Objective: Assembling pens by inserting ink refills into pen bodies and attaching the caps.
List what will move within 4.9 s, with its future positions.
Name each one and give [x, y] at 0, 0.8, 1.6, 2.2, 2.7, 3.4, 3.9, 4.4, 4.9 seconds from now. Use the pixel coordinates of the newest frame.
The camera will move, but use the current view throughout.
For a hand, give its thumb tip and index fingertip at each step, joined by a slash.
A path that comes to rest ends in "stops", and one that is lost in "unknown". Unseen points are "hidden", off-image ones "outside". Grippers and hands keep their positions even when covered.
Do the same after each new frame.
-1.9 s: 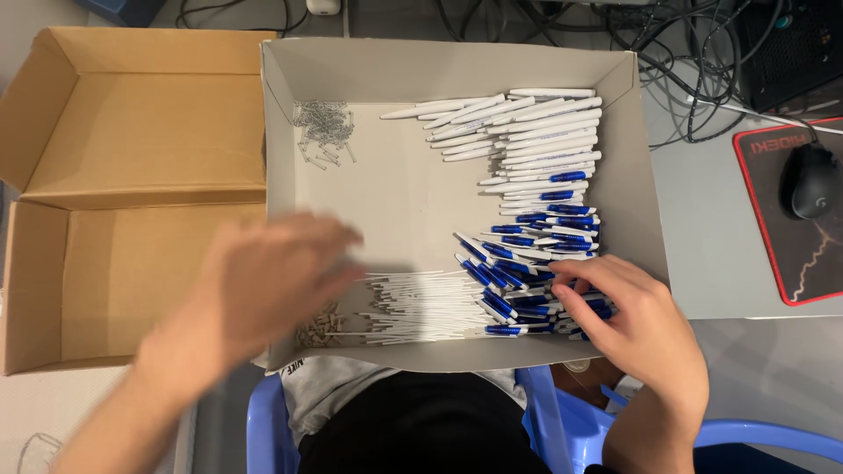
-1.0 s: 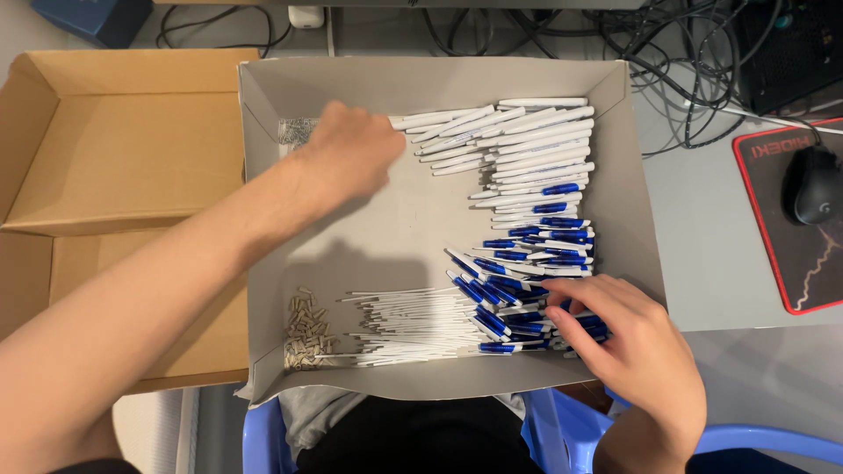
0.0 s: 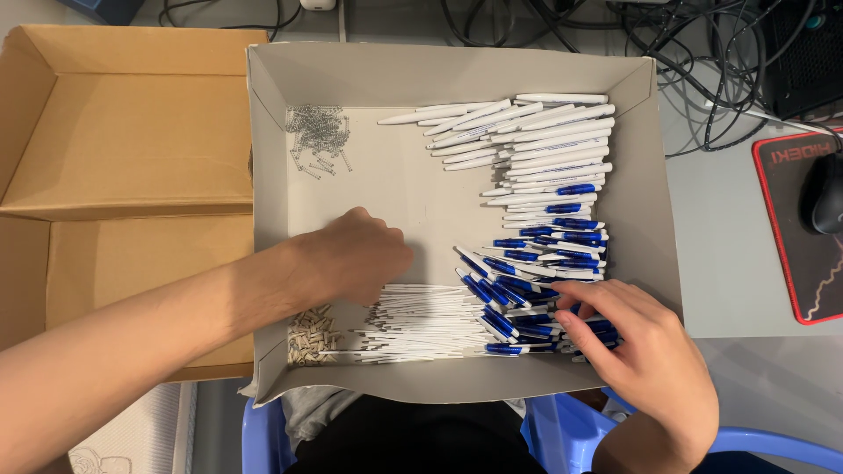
thin white ink refill: hidden [517, 282] [536, 270] [512, 279] [510, 277] [494, 298] [472, 309] [474, 309] [464, 319]
left hand: [354, 266]/[362, 276] [392, 252]/[374, 279] [363, 235]/[326, 238] [319, 144]/[338, 148] [323, 149]/[341, 159] [414, 312]/[421, 310] [417, 312]/[424, 304] [420, 314]/[427, 307] [432, 321]/[436, 317]
right hand: [564, 315]/[558, 293] [552, 316]/[567, 254] [534, 285]/[535, 281] [517, 292]/[515, 287] [516, 292]/[516, 287] [526, 305]/[513, 299] [506, 312]/[487, 305] [506, 313]/[489, 306] [492, 324]/[477, 311]

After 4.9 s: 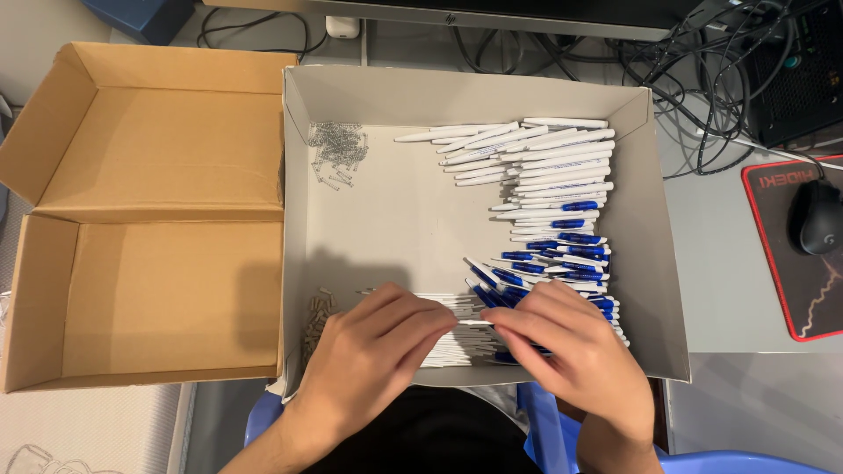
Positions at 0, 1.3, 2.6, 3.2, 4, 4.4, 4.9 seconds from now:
thin white ink refill: [474, 323] [477, 339] [500, 341] [489, 332] [491, 312] [488, 312] [502, 303]
white pen barrel: [432, 136] [432, 136] [432, 136] [432, 136] [448, 130] [454, 129] [443, 121]
left hand: [445, 323]/[448, 320] [460, 337]/[453, 339] [480, 357]/[489, 341] [453, 327]/[452, 341] [404, 145]/[394, 144] [387, 129]/[402, 142] [416, 132]/[402, 126]
right hand: [500, 328]/[486, 316] [498, 340]/[495, 339] [513, 339]/[517, 352] [511, 333]/[504, 328] [506, 325]/[498, 310] [505, 324]/[499, 318] [520, 315]/[511, 305]

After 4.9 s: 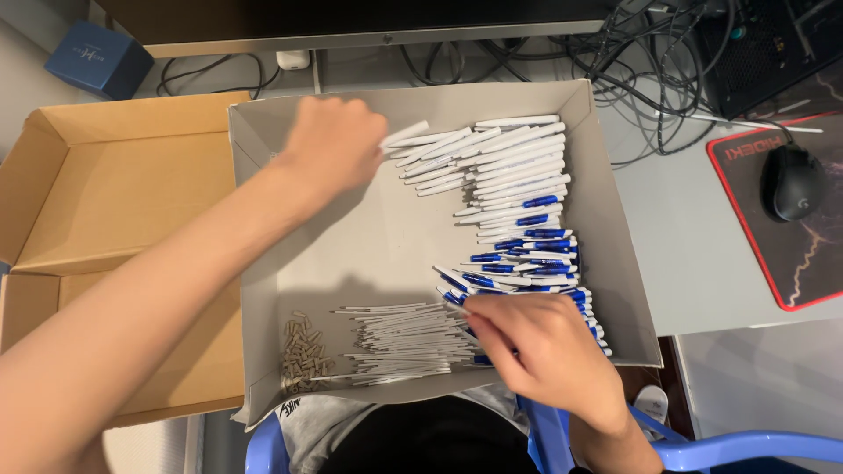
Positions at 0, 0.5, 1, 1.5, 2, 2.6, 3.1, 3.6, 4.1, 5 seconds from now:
thin white ink refill: [460, 308] [474, 282] [456, 297] [452, 301] [451, 300] [448, 304] [437, 314] hidden hidden hidden
white pen barrel: [398, 137] [393, 298] [390, 311] [389, 312] [388, 311] [395, 313] [403, 323] [401, 324] [349, 330] [281, 323]
left hand: [373, 151]/[359, 147] [366, 314]/[371, 298] [363, 324]/[372, 303] [361, 322]/[372, 305] [359, 322]/[371, 303] [366, 324]/[373, 308] [373, 332]/[380, 319] [377, 336]/[380, 321] [353, 348]/[346, 328] [283, 344]/[294, 336]
right hand: [476, 318]/[469, 309] [492, 289]/[480, 283] [474, 297]/[464, 294] [471, 302]/[459, 298] [471, 301]/[457, 295] [466, 308]/[443, 288] [461, 328]/[434, 305] [458, 327]/[435, 307] [498, 312]/[488, 304] [441, 264]/[456, 264]

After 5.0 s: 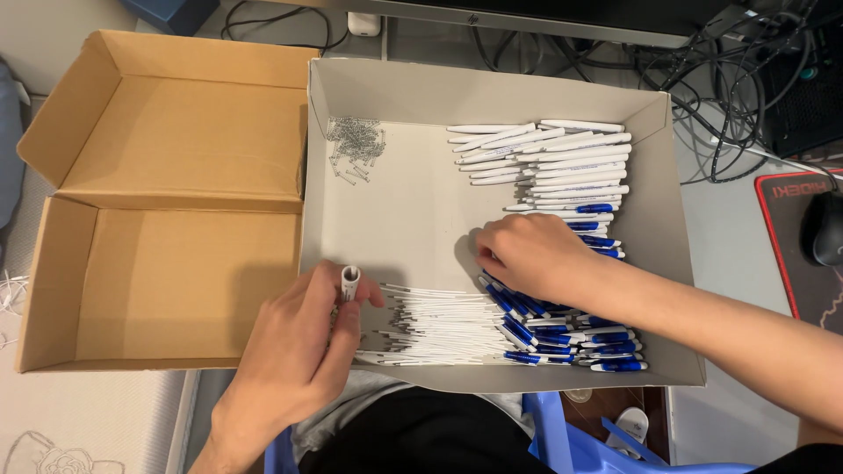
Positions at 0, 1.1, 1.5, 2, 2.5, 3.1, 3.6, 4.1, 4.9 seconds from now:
white pen barrel: [348, 287] [350, 290] [254, 306] [270, 308] [303, 311] [362, 314] [379, 322] [390, 268] [385, 288]
blue pen cap with white clip: hidden [415, 298] [329, 284] [338, 287] [367, 282] [418, 298] [429, 312] [445, 268] [455, 290]
small beige plastic insert: hidden hidden hidden hidden [403, 245] [440, 294] [457, 314] hidden hidden
left hand: [342, 310]/[353, 303] [412, 331]/[381, 276] [329, 313]/[269, 327] [339, 312]/[279, 327] [364, 315]/[310, 328] [405, 325]/[359, 337] [418, 334]/[381, 342] [426, 294]/[375, 298] [438, 304]/[375, 324]
right hand: [484, 256]/[499, 258] [428, 280]/[437, 284] [359, 264]/[354, 274] [355, 286]/[344, 285] [410, 249]/[400, 243] [447, 296]/[441, 291] [452, 322]/[457, 311] [487, 275]/[482, 267] [486, 307]/[476, 283]

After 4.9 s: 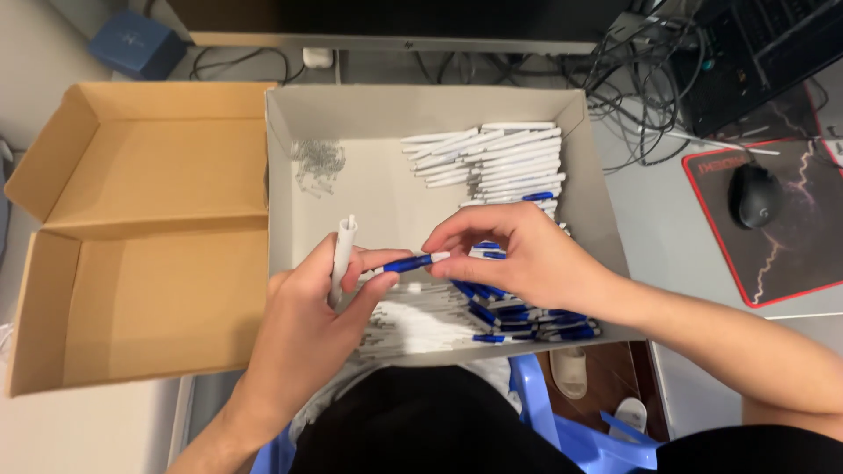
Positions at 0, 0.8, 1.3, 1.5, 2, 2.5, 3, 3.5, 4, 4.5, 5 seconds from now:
white pen barrel: [342, 259] [369, 299] [388, 299] [405, 289] [416, 294] [420, 317] [416, 308] [412, 260] stops
blue pen cap with white clip: [410, 263] [468, 297] [474, 282] [482, 281] [464, 288] [462, 309] [461, 300] [459, 255] [441, 258] [440, 265] [436, 265]
left hand: [391, 271]/[335, 291] [374, 310]/[366, 300] [392, 311]/[379, 306] [404, 298]/[400, 288] [410, 303]/[413, 292] [420, 327]/[414, 321] [419, 325]/[411, 311] [414, 268]/[408, 258] [421, 274]/[432, 241] [427, 280]/[430, 256] [424, 269]/[427, 263]
right hand: [434, 271]/[425, 253] [460, 306]/[451, 282] [472, 298]/[464, 280] [480, 290]/[462, 274] [463, 297]/[450, 283] [458, 321]/[446, 307] [455, 312]/[443, 302] [451, 263]/[436, 256] [443, 257]/[430, 248] [440, 256]/[447, 257] [440, 256]/[440, 262]

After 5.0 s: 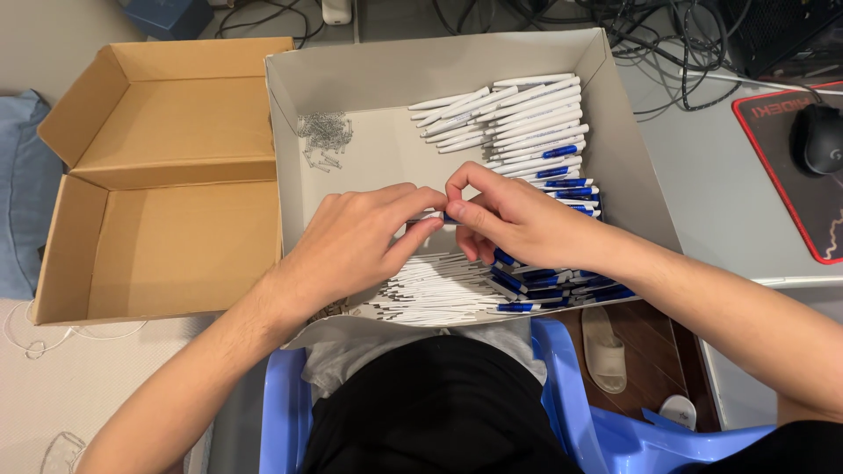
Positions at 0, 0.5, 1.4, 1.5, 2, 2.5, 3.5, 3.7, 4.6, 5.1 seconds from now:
left hand: [435, 220]/[439, 215] [433, 225]/[440, 216] [431, 227]/[436, 217] [432, 229]/[438, 219] [434, 222]/[436, 215] [436, 240]/[441, 223] [436, 232]/[440, 219] [430, 226]/[433, 221] [434, 238]/[435, 227] [432, 244]/[435, 225]
right hand: [453, 206]/[453, 215] [463, 222]/[453, 207] [464, 224]/[455, 215] [465, 223]/[457, 223] [467, 214]/[462, 236] [465, 228]/[465, 237] [467, 214]/[472, 238] [464, 230]/[455, 212] [470, 214]/[474, 233] [466, 222]/[469, 230]

